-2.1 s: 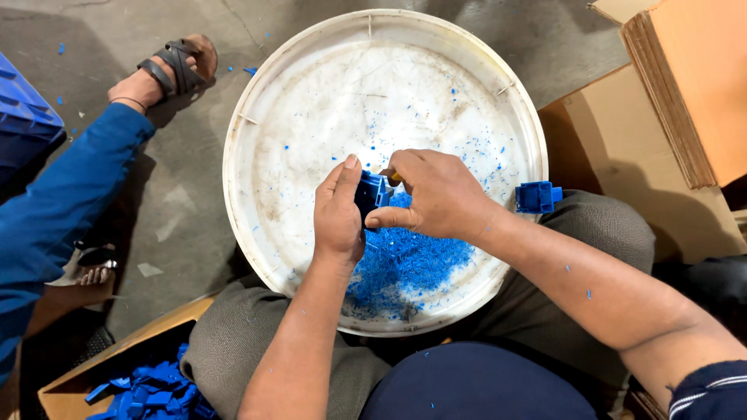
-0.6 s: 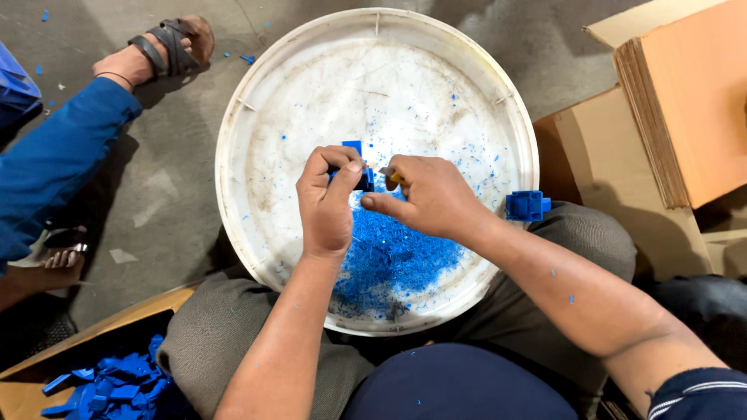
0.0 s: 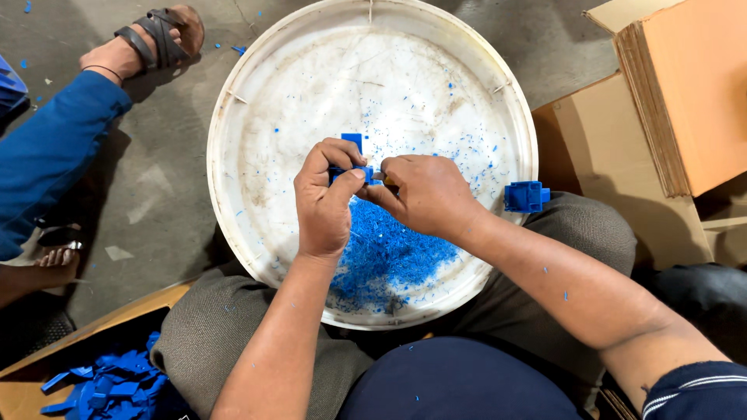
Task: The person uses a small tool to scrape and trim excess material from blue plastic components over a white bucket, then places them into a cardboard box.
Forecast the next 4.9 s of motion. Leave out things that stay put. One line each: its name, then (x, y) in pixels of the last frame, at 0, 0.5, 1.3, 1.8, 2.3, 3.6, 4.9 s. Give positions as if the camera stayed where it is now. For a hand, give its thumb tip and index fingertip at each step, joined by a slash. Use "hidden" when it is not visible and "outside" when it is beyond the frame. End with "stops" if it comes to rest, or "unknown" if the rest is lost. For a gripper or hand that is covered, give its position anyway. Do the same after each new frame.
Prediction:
blue plastic component: (355, 166) (348, 187) (349, 188) (352, 188) stops
yellow-handled scraping tool: (385, 177) (369, 187) hidden hidden (409, 174) (383, 178) (379, 193)
left hand: (359, 174)/(350, 174) (319, 136)/(331, 159) (332, 135)/(328, 159) (335, 135)/(331, 159) (334, 134)/(332, 162) (352, 142)/(352, 171) (346, 133)/(347, 170)
right hand: (361, 193)/(398, 191) (377, 183)/(372, 191) (361, 203)/(364, 196) (362, 203)/(366, 195) (360, 198)/(361, 179) (357, 236)/(385, 179) (352, 229)/(382, 196)

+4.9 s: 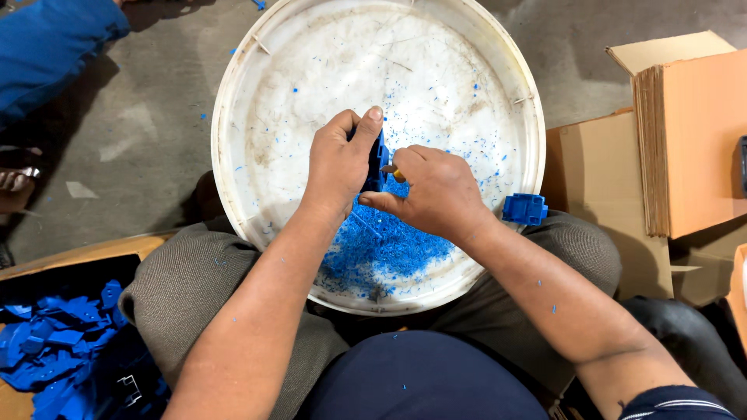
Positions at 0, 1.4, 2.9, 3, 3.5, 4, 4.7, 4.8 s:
blue plastic component: (376, 163) (374, 156) (378, 145) (377, 143) (378, 140) (373, 146) (381, 160) (378, 154)
left hand: (377, 110)/(369, 147) (369, 109)/(365, 132) (367, 107)/(357, 127) (367, 108)/(357, 127) (367, 111)/(360, 125) (357, 106)/(356, 126) (377, 113)/(372, 131) (371, 109)/(367, 128)
right hand: (365, 203)/(400, 178) (370, 184)/(403, 161) (373, 174)/(403, 176) (373, 171)/(401, 178) (377, 167)/(399, 181) (403, 148)/(403, 164) (399, 150)/(405, 155) (395, 164)/(403, 167)

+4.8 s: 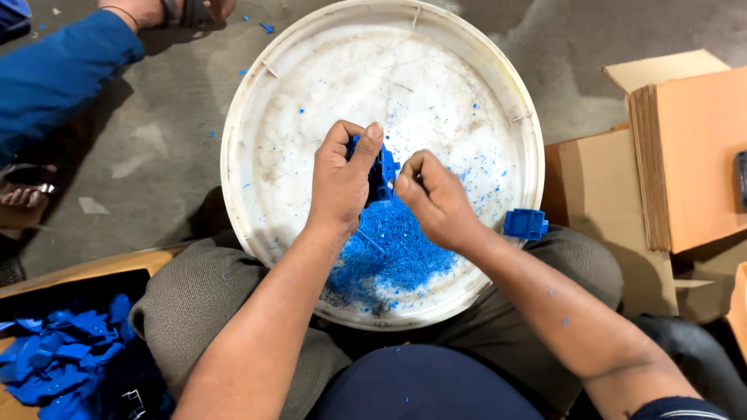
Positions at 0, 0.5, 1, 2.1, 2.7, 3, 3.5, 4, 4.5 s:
blue plastic component: (382, 171) (383, 161) (385, 170) (388, 174) (385, 184) (385, 185) (385, 186) (382, 183) (384, 168)
yellow-handled scraping tool: hidden (421, 169) (407, 181) (419, 166) (413, 172) (410, 173) (410, 184) (403, 196) (422, 171)
left hand: (374, 130)/(370, 147) (367, 129)/(374, 142) (364, 123)/(370, 154) (376, 136)/(366, 133) (382, 145)/(377, 141) (381, 146)/(373, 143) (382, 147)/(372, 145) (380, 144)/(367, 141) (368, 134)/(374, 138)
right hand: (398, 181)/(406, 184) (388, 194)/(410, 167) (379, 204)/(407, 183) (399, 178)/(406, 180) (380, 225)/(404, 174) (378, 226)/(408, 183) (377, 222)/(415, 192) (374, 214)/(416, 204) (397, 179)/(412, 183)

